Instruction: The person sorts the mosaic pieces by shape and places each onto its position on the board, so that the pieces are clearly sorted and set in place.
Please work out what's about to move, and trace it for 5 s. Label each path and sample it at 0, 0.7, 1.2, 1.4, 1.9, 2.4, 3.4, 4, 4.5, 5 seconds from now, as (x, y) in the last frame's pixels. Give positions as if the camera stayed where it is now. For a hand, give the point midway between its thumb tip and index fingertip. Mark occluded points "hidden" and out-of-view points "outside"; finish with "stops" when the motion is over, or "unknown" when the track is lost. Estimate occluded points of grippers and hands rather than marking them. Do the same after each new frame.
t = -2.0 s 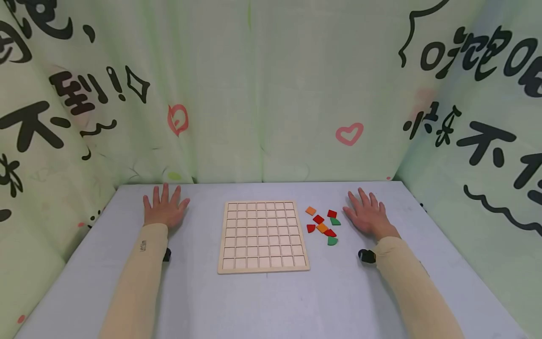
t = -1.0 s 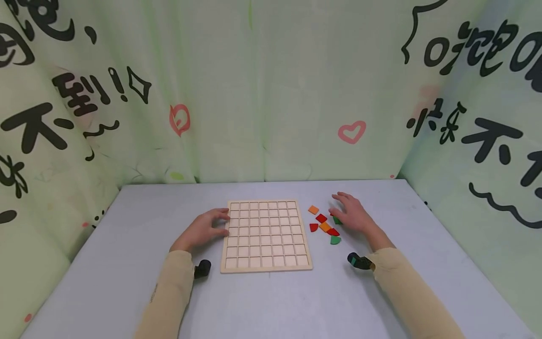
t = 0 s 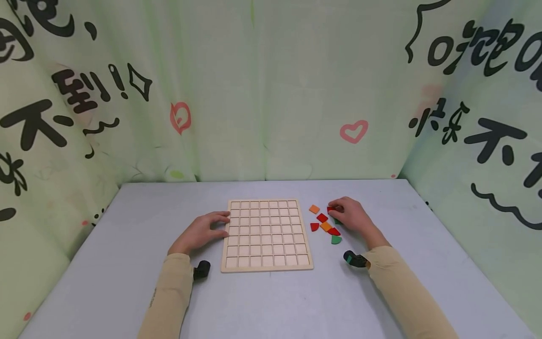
red square tile: (331, 209) (330, 207) (318, 199) (309, 199) (286, 204) (268, 211) (255, 220) stops
right hand: (334, 209) (333, 208) (321, 198) (313, 198) (290, 203) (273, 209) (261, 218) stops

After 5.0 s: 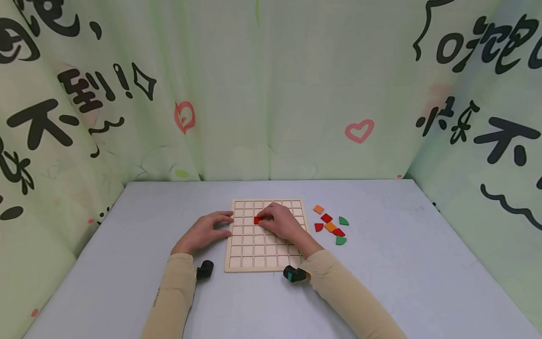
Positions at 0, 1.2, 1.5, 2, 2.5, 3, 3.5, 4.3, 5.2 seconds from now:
orange square tile: (318, 209) (318, 209) (318, 209) (318, 209) (318, 209) (318, 209) (317, 209) (314, 205) (280, 214)
right hand: (266, 219) (282, 209) (301, 205) (328, 204) (327, 207) (322, 208) (321, 207) (318, 203) (285, 213)

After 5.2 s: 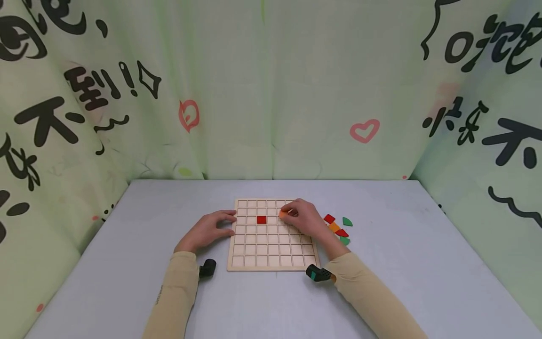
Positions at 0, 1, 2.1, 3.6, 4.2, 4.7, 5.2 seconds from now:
orange square tile: (284, 214) (272, 220) stops
right hand: (288, 213) (278, 217) (279, 217) (302, 211) (339, 211) (349, 215) (342, 224)

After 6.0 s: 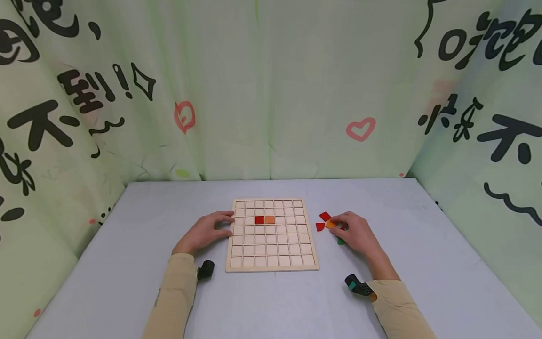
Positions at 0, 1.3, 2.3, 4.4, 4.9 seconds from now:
yellow-orange square tile: (330, 225) (319, 221) (291, 222) (280, 220) (280, 219)
right hand: (337, 224) (325, 219) (297, 221) (287, 217) (286, 217)

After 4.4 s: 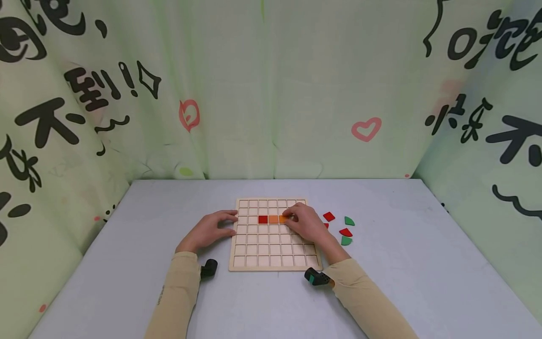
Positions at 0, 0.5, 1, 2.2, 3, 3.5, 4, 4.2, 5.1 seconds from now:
right hand: (290, 217) (289, 217) (304, 213) (343, 214) (336, 216) (335, 214) (335, 213) (334, 213) (331, 209)

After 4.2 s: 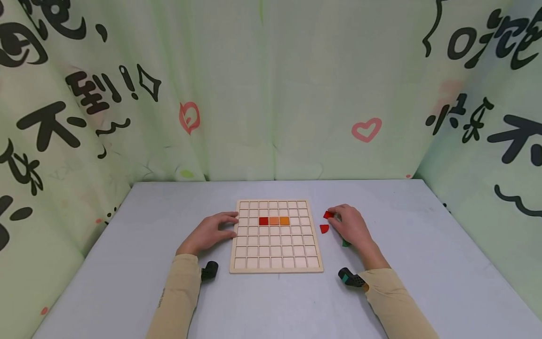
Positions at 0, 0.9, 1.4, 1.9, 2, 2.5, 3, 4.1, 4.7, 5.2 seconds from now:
red square tile: (329, 215) (326, 211) (315, 210) (304, 218) (302, 219) (296, 220) stops
right hand: (335, 214) (331, 210) (321, 209) (309, 216) (307, 217) stops

